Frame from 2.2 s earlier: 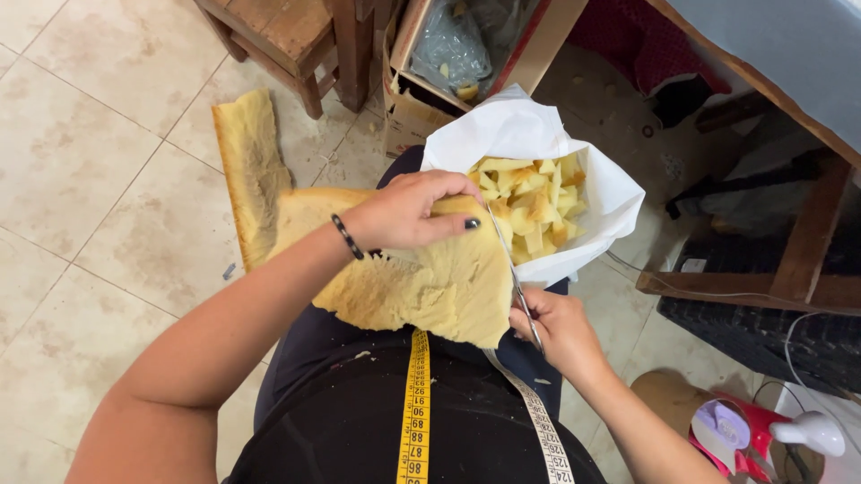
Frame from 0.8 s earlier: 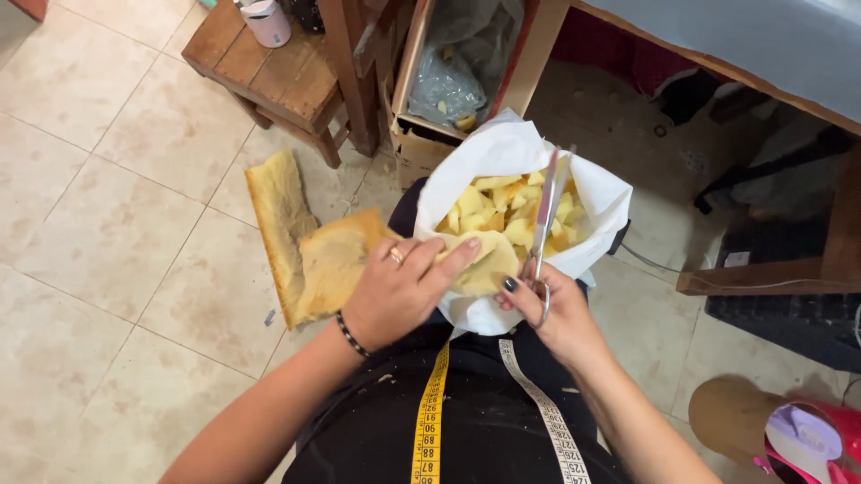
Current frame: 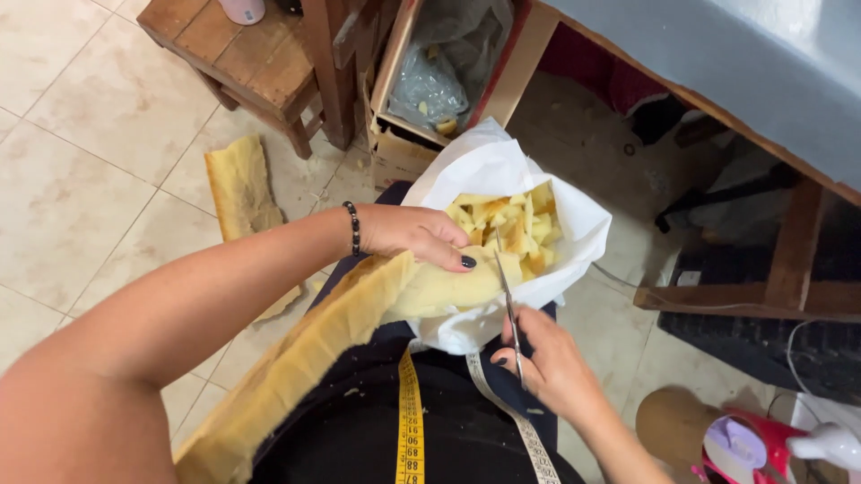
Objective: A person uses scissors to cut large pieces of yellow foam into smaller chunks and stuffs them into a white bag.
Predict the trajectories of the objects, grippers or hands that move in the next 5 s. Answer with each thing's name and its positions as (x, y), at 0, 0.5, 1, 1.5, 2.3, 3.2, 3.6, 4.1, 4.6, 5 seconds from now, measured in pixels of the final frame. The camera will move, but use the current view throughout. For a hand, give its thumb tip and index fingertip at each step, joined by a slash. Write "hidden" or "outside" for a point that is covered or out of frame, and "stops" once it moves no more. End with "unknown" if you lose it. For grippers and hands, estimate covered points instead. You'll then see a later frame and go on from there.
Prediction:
metal scissors: (510, 307) (514, 304) (508, 301) (523, 301) (494, 309) (497, 310) (528, 300) (510, 306) stops
large torn yellow foam sheet: (330, 339) (317, 323) (313, 327) (315, 319) (319, 318) (332, 331) (318, 274) (351, 245) (358, 245) (362, 240)
left hand: (470, 269)/(433, 256) (466, 261)/(430, 250) (476, 266)/(450, 265) (463, 241)/(472, 234) (462, 250)/(444, 248) (427, 263)/(439, 258) (446, 237)/(463, 240) (475, 249)/(490, 247) (474, 275)/(497, 265) (478, 253)/(491, 251)
right hand: (497, 352)/(509, 341) (507, 350)/(513, 362) (495, 339)/(527, 338) (514, 332)/(525, 348) (483, 338)/(481, 354) (484, 335)/(498, 359) (520, 320)/(519, 349) (500, 331)/(509, 352) (499, 346)/(520, 352) (500, 331)/(518, 358)

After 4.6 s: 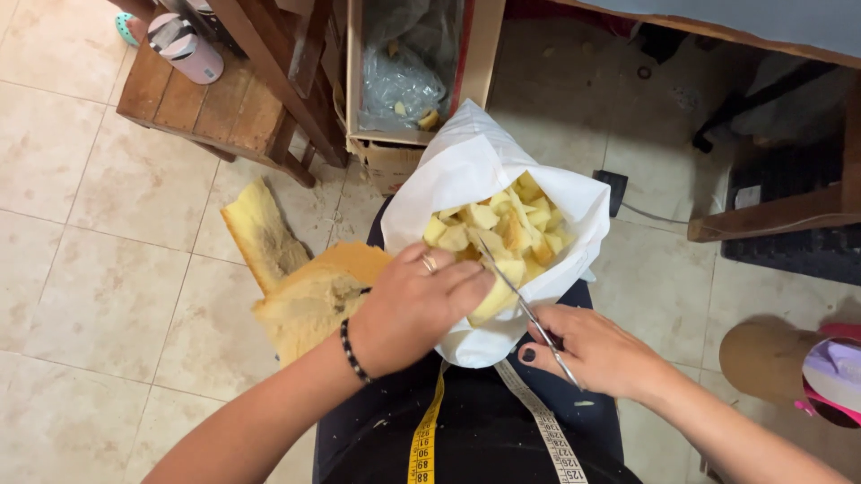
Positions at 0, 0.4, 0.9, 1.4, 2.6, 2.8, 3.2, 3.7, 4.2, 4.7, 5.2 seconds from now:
metal scissors: (525, 307) (526, 303) (557, 292) (537, 330) (595, 152) (697, 258) (492, 272) (505, 284) (520, 344) (526, 326) (525, 344)
large torn yellow foam sheet: (339, 296) (340, 291) (354, 331) (330, 347) (337, 365) (318, 403) (273, 385) (360, 393) (385, 369) (381, 358) (382, 359)
white bag of foam chunks: (498, 233) (498, 233) (498, 233) (498, 233) (491, 244) (487, 251) (498, 231) stops
left hand: (468, 291)/(488, 277) (465, 269)/(478, 264) (419, 297)/(425, 252) (383, 335)/(429, 230) (399, 430)/(409, 397) (383, 403)/(433, 361) (453, 424)/(428, 307) (372, 342)/(379, 275) (428, 308)/(415, 295) (433, 279)/(425, 264) (437, 311)/(447, 267)
right hand: (518, 354)/(545, 351) (518, 334)/(545, 357) (550, 326)/(558, 336) (547, 354)/(551, 348) (606, 191)/(624, 183) (648, 310)/(620, 291) (464, 355)/(450, 318) (484, 354)/(480, 328) (512, 396)/(499, 351) (522, 359)/(534, 390) (510, 399)/(534, 363)

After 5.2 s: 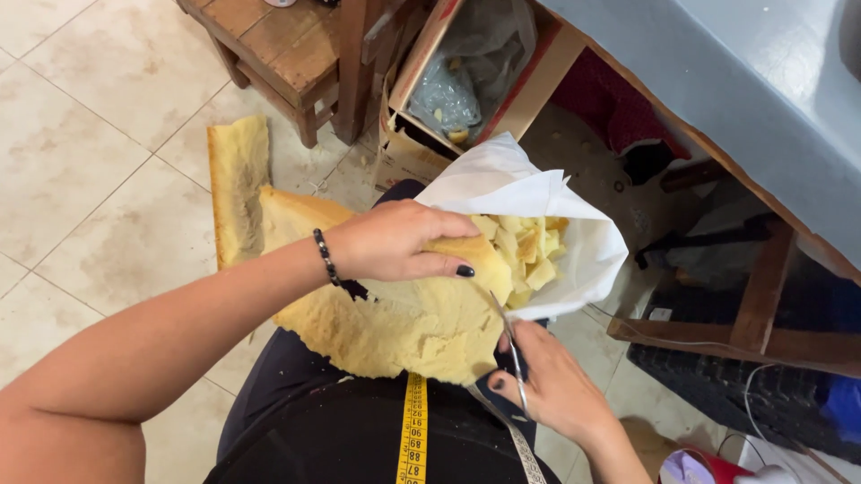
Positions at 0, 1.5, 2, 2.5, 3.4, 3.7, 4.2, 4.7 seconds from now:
metal scissors: (510, 336) (517, 322) (517, 321) (526, 324) (553, 340) (557, 336) (553, 313) (554, 315)
large torn yellow foam sheet: (393, 298) (393, 300) (391, 305) (386, 306) (360, 266) (367, 264) (417, 294) (427, 286)
left hand: (466, 271)/(477, 243) (482, 279)/(467, 272) (467, 273)/(457, 264) (468, 284)/(464, 271) (467, 303)/(481, 293) (475, 293)/(478, 292) (503, 261)/(494, 263) (490, 258)/(489, 245)
right hand: (490, 373)/(503, 359) (495, 350)/(518, 359) (506, 352)/(516, 375) (515, 367)/(534, 380) (558, 379)/(580, 351) (556, 377)/(585, 369) (541, 343)/(566, 365) (546, 343)/(569, 360)

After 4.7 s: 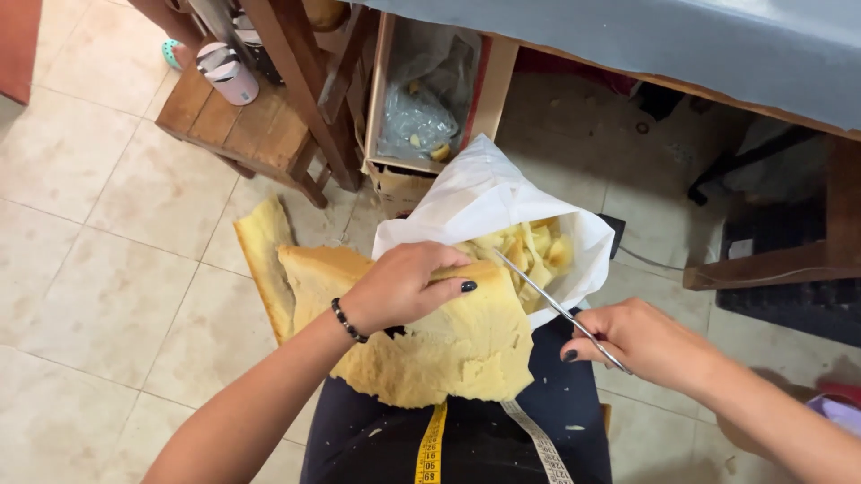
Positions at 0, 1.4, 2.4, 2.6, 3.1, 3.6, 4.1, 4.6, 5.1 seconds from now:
metal scissors: (565, 313) (551, 324) (568, 340) (539, 333) (536, 315) (501, 328) (545, 328) (507, 352) (510, 356)
large torn yellow foam sheet: (417, 329) (420, 338) (426, 332) (427, 333) (421, 322) (399, 333) (374, 347) (396, 326) (399, 325)
left hand: (468, 283)/(471, 266) (457, 289)/(451, 283) (459, 285)/(461, 269) (463, 287)/(465, 274) (453, 272)/(453, 262) (400, 291)/(402, 263) (409, 315)/(390, 293) (420, 282)/(414, 267) (417, 288)/(422, 262)
right hand: (564, 347)/(596, 357) (553, 374)/(577, 337) (554, 375)/(587, 366) (525, 371)/(563, 357) (534, 345)/(557, 365) (482, 345)/(502, 350) (521, 382)/(534, 373) (491, 396)/(520, 387) (501, 408)/(532, 389)

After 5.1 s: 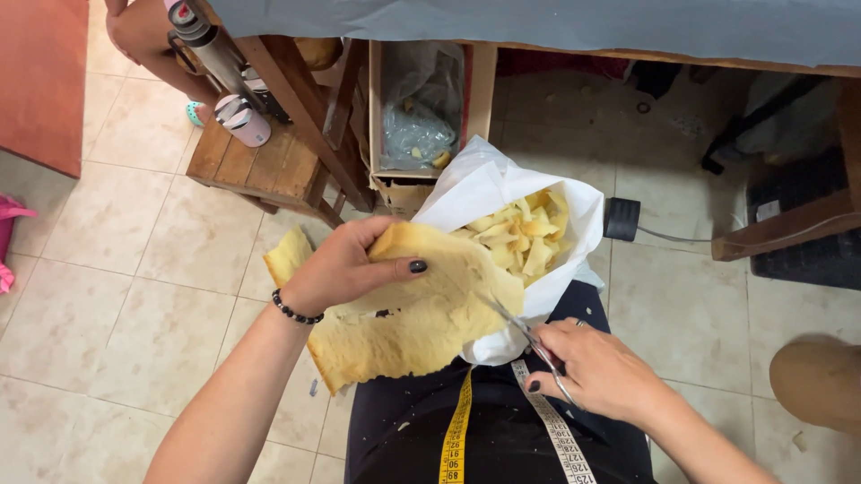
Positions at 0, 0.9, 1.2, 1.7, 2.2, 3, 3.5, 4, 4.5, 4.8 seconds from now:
metal scissors: (525, 332) (516, 327) (512, 322) (522, 323) (539, 316) (566, 290) (565, 307) (556, 298) (562, 308) (543, 303)
large torn yellow foam sheet: (410, 307) (407, 329) (406, 336) (412, 329) (413, 329) (376, 290) (351, 296) (365, 291) (352, 294) (361, 281)
left hand: (422, 270)/(425, 249) (455, 301)/(456, 275) (480, 301)/(482, 253) (489, 269)/(469, 274) (484, 237)/(460, 260) (445, 272)/(460, 277) (461, 259)/(429, 283) (478, 269)/(449, 283) (470, 256)/(444, 283) (462, 287)/(470, 296)
right hand: (521, 381)/(551, 363) (501, 367)/(533, 339) (502, 360)/(545, 347) (514, 359)/(566, 348) (538, 365)/(581, 344) (566, 324)/(588, 352) (570, 338)/(595, 359) (554, 324)/(589, 351) (565, 330)/(590, 354) (542, 325)/(569, 354)

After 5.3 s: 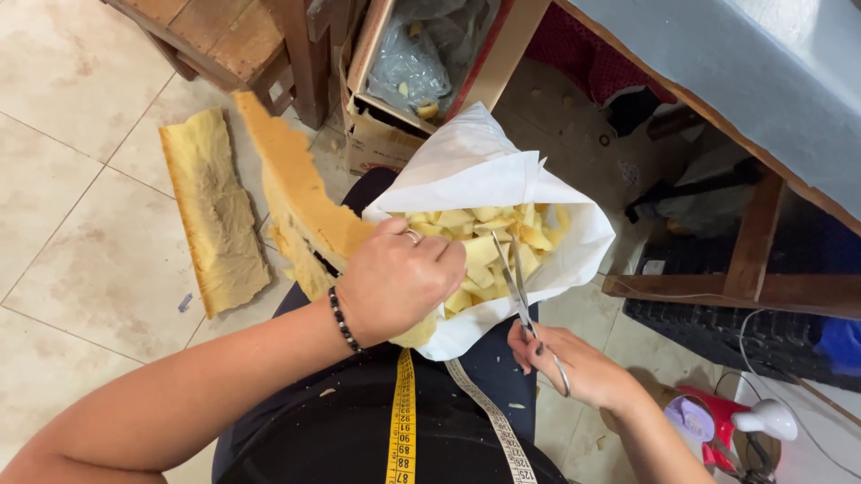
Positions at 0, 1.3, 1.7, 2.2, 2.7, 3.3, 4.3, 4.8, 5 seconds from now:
metal scissors: (523, 311) (490, 313) (494, 311) (481, 329) (491, 310) (504, 267) (499, 290) (523, 247) (521, 251)
large torn yellow foam sheet: (323, 229) (319, 230) (329, 231) (312, 225) (335, 228) (316, 229) (275, 238) (264, 286) (289, 274)
left hand: (448, 254)/(434, 273) (476, 303)/(454, 270) (450, 281)/(441, 270) (459, 288)/(443, 267) (457, 285)/(447, 245) (446, 298)/(440, 257) (410, 276)/(397, 262) (395, 284)/(409, 269) (374, 300)/(374, 320)
right hand: (528, 340)/(529, 367) (490, 348)/(489, 365) (485, 340)/(501, 367) (484, 367)/(490, 374) (485, 342)/(508, 375) (472, 300)/(470, 278) (476, 322)/(481, 320) (496, 268)/(505, 262) (508, 282)/(518, 265)

